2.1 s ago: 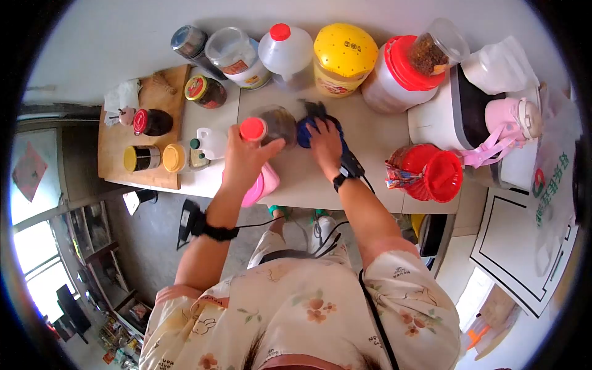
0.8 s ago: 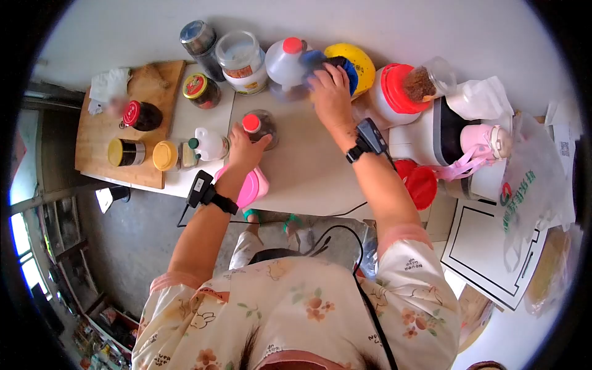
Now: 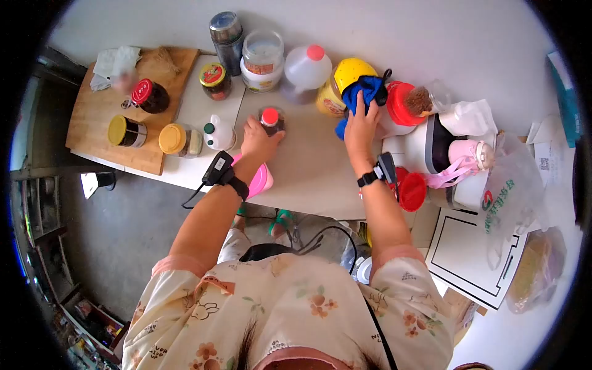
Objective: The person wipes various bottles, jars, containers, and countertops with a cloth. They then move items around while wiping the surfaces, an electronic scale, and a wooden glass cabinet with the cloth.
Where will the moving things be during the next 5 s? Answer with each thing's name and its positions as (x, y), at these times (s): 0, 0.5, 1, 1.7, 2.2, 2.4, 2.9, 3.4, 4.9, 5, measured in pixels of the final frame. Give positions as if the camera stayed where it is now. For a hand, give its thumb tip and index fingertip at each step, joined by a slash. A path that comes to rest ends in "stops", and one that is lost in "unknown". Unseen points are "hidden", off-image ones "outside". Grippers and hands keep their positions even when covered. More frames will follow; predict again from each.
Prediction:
blue cloth: (363, 98) (306, 55) (302, 125) (319, 88) (301, 50) (298, 65) (298, 55) (435, 110) (445, 190) (444, 194)
left hand: (282, 134)/(253, 118) (282, 135)/(254, 119) (282, 134)/(250, 115) (281, 136)/(253, 118) (284, 136)/(251, 118) (282, 136)/(251, 117) (284, 136)/(252, 118) (284, 136)/(253, 119) (446, 124)/(431, 84) (445, 118)/(432, 79)
right hand: (350, 111)/(361, 91) (291, 76)/(289, 64) (308, 121)/(307, 108) (311, 106)/(319, 85) (300, 50)/(302, 39) (287, 57)/(293, 53) (301, 31)/(301, 25) (441, 84)/(456, 77) (475, 185)/(471, 174) (471, 188)/(468, 176)

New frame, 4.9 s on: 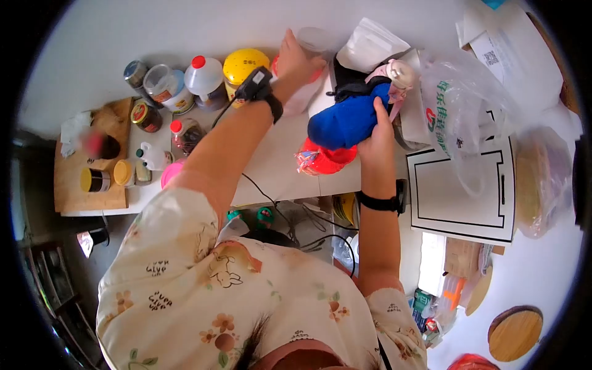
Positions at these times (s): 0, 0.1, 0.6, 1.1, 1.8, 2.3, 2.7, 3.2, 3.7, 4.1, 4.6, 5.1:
blue cloth: (344, 120) (344, 124) (314, 57) (285, 82) (301, 45) (316, 87) (361, 140) (368, 175) (342, 182) (342, 169) (292, 191) (325, 194)
small clear jar of brown spice: (312, 46) (312, 45) (273, 116) (280, 106) (291, 103) (286, 99) (308, 42) (304, 48) stops
red plastic container: (326, 157) (326, 157) (326, 157) (326, 157) (326, 157) (326, 157) (326, 157) (334, 148) (313, 140) (278, 119) (293, 121) (306, 124)
left hand: (325, 60)/(290, 33) (323, 55)/(293, 30) (278, 130)/(272, 99) (284, 123)/(281, 97) (293, 119)/(286, 92) (291, 113)/(277, 84) (324, 53)/(295, 26) (327, 143)/(321, 117) (303, 134)/(302, 131) (263, 115)/(266, 110) (283, 114)/(285, 110) (278, 125)/(272, 118)
right hand: (377, 98)/(372, 91) (373, 103)/(368, 95) (314, 42)/(324, 40) (297, 79)/(291, 69) (299, 54)/(304, 42) (321, 79)/(324, 70) (373, 135)/(375, 126) (381, 168)/(391, 160) (351, 174)/(352, 168) (346, 164)/(352, 159) (286, 203)/(278, 194) (329, 198)/(328, 186)

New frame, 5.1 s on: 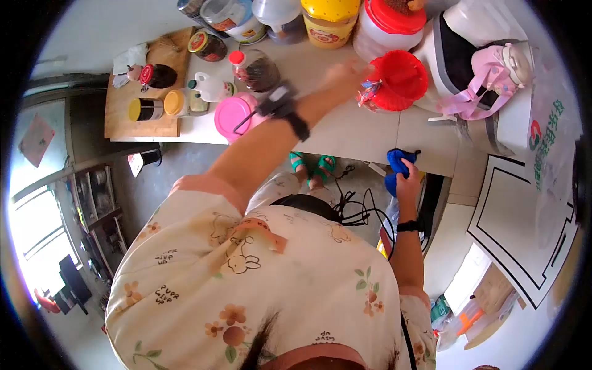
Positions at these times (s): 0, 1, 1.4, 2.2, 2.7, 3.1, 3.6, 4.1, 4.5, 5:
blue cloth: (398, 167) (373, 159) (373, 158) (372, 159) (373, 158) (372, 160) (369, 162) (362, 161) (334, 145) (281, 93)
dark sauce bottle with red cap: (254, 69) (348, 52) (281, 55) (267, 53) (267, 53) (267, 53) (267, 53) (295, 48) (301, 52) (292, 49)
pink-lidded plastic jar: (237, 117) (237, 117) (237, 117) (256, 109) (335, 68) (342, 61) stops
left hand: (362, 74)/(357, 64) (351, 50)/(340, 41) (278, 39)/(262, 36) (256, 110)/(238, 95) (330, 65)/(312, 53) (311, 82)/(302, 73) (262, 72)/(237, 55) (294, 61)/(274, 53) (210, 120)/(199, 125) (187, 99)/(164, 99)
right hand: (401, 174)/(404, 160) (375, 157)/(378, 146) (376, 159)/(379, 147) (376, 158)/(379, 147) (376, 158)/(379, 147) (375, 158)/(378, 147) (373, 156)/(379, 146) (368, 155)/(374, 147) (335, 137)/(341, 122) (281, 80)/(295, 57)

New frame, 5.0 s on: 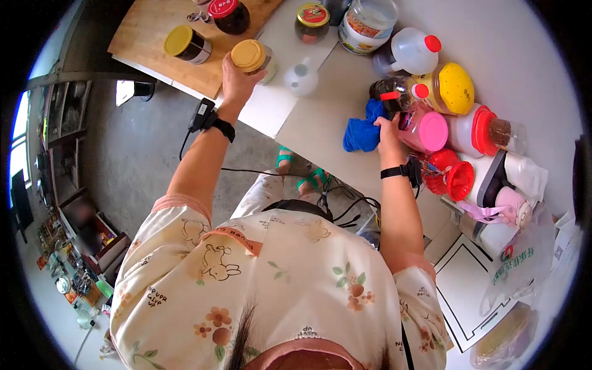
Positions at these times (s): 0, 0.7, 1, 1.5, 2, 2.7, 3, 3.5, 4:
blue cloth: (364, 129) (353, 129) (374, 158) (373, 185) (370, 168) (370, 144) (369, 160) (381, 192) (393, 205)
dark sauce bottle with red cap: (394, 93) (372, 76) (368, 70) stops
clear jar with orange-yellow lid: (253, 60) (310, 134) (383, 117) (408, 96) (404, 91) stops
dark jar with yellow lid and white label: (187, 44) (187, 44) (187, 44) (187, 44) (187, 44) (190, 43) (198, 29) (461, 135) (455, 136)
left hand: (265, 72)/(232, 52) (316, 156)/(301, 115) (385, 139)/(381, 100) (414, 117)/(401, 79) (321, 129)/(320, 115) (198, 38)/(165, 41) (205, 34)/(162, 21) (465, 169)/(477, 119) (433, 164)/(443, 132)
right hand: (376, 121)/(393, 103) (360, 122)/(374, 98) (382, 154)/(389, 138) (382, 186)/(390, 170) (377, 160)/(385, 141) (378, 136)/(390, 119) (375, 152)/(386, 137) (389, 189)/(399, 173) (401, 204)/(411, 187)

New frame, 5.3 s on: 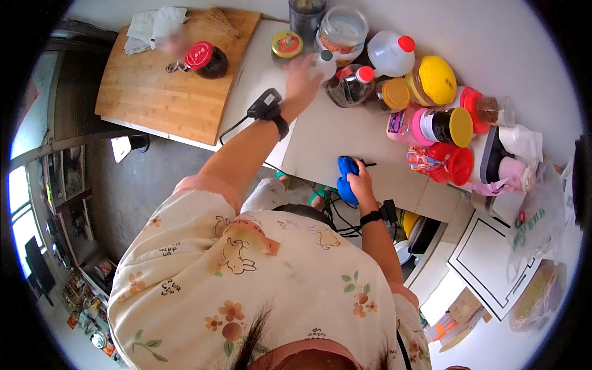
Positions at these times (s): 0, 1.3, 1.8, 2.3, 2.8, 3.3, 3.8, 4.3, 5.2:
blue cloth: (347, 179) (347, 177) (344, 172) (340, 130) (359, 169) (370, 183) (369, 185) (359, 178) (360, 177)
dark jar with red lid: (206, 59) (265, 19) (248, 31) (252, 78) (333, 114) (350, 116) (366, 114) stops
clear bottle with pink antlered lid: (176, 46) (176, 46) (176, 46) (176, 46) (176, 46) (176, 46) (176, 46) (176, 46) outside
left hand: (321, 75)/(312, 54) (276, 21)/(250, 9) (262, 31)/(234, 18) (263, 83)/(240, 59) (343, 129)/(330, 95) (366, 129)/(350, 100) (379, 130)/(365, 98) (202, 58)/(174, 60) outside
right hand: (350, 175)/(356, 159) (350, 172)/(353, 157) (347, 165)/(349, 151) (341, 115)/(344, 100) (366, 162)/(370, 147) (379, 179)/(384, 167) (376, 181)/(382, 167) (361, 172)/(371, 159) (363, 170)/(372, 159)

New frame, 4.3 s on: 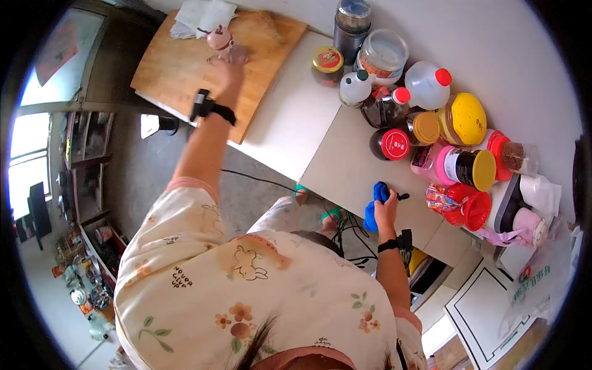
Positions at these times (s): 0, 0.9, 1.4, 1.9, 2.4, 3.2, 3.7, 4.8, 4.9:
blue cloth: (375, 205) (377, 205) (377, 205) (392, 214) (346, 173) (370, 197) (447, 237) (419, 274) (422, 260)
clear bottle with pink antlered lid: (227, 47) outside (454, 126) (450, 122) stops
left hand: (244, 57)/(217, 53) outside (461, 149)/(458, 104) (440, 144)/(437, 107) (272, 146)/(269, 135) (316, 181)/(324, 172) (376, 225)/(396, 208) (345, 243)/(346, 229) (329, 246)/(332, 233)
right hand: (378, 200)/(390, 189) (380, 199)/(392, 189) (381, 200)/(392, 190) (407, 208)/(419, 205) (335, 182)/(354, 167) (369, 206)/(381, 195) (454, 236)/(463, 236) (431, 280)/(429, 276) (436, 265)/(435, 263)

